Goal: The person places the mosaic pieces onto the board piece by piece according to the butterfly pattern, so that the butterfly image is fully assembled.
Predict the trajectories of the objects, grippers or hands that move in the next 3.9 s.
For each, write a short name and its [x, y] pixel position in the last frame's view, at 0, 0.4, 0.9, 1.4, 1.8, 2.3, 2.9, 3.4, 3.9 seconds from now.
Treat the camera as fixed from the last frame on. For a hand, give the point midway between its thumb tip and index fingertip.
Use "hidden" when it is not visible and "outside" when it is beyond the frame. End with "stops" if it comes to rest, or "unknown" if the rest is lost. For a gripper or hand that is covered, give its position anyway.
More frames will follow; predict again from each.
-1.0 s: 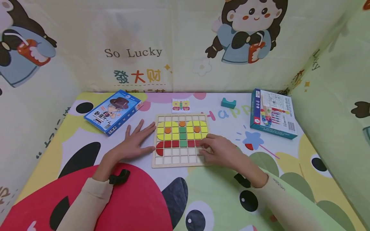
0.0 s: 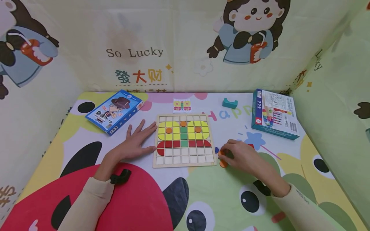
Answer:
orange round mosaic piece: [221, 153] [223, 153] [193, 151] [169, 151] stops
right hand: [220, 158] [220, 157] [191, 157] [166, 157] [165, 156] [183, 153] [227, 149] [234, 151] [230, 151]

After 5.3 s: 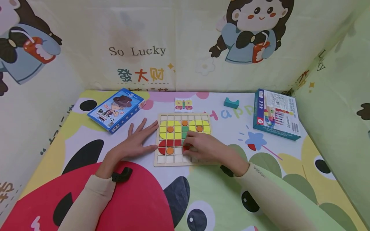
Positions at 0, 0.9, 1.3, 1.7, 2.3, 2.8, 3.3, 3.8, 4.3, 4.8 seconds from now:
red quarter-circle mosaic piece: [186, 148] [177, 150] stops
blue semicircle mosaic piece: [218, 149] [218, 149] [218, 149] [218, 149] [220, 152] [219, 150] [194, 148] [186, 149] stops
right hand: [184, 154] [178, 154] [201, 148] [220, 150] [220, 156] [219, 155] [194, 153] [185, 155] [191, 151] [223, 156]

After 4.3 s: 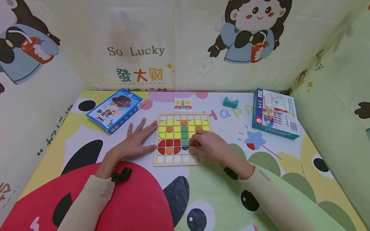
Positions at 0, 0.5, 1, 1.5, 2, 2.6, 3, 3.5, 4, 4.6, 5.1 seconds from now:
red quarter-circle mosaic piece: [237, 164] [237, 164] [237, 161] [235, 159] [222, 154] [194, 149] stops
orange round mosaic piece: [224, 164] [224, 164] [224, 164] [224, 164] [224, 164] [224, 164] [224, 164] [224, 164] [223, 163] [219, 156] [203, 149]
right hand: [191, 151] [223, 156] [237, 167] [237, 166] [221, 159] [193, 154] [191, 154] [213, 157] [223, 168] [218, 161] [202, 153]

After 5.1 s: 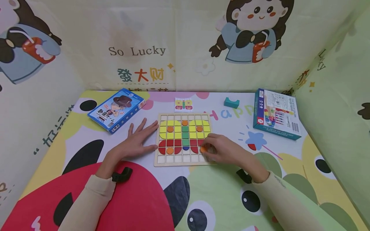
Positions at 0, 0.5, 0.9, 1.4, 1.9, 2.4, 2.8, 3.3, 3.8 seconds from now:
red quarter-circle mosaic piece: [252, 147] [252, 147] [252, 147] [252, 146] [251, 146] [236, 149] [231, 150] [231, 149] [219, 149]
right hand: [202, 154] [200, 153] [207, 153] [240, 150] [252, 151] [237, 153] [232, 153] [231, 153] [219, 153]

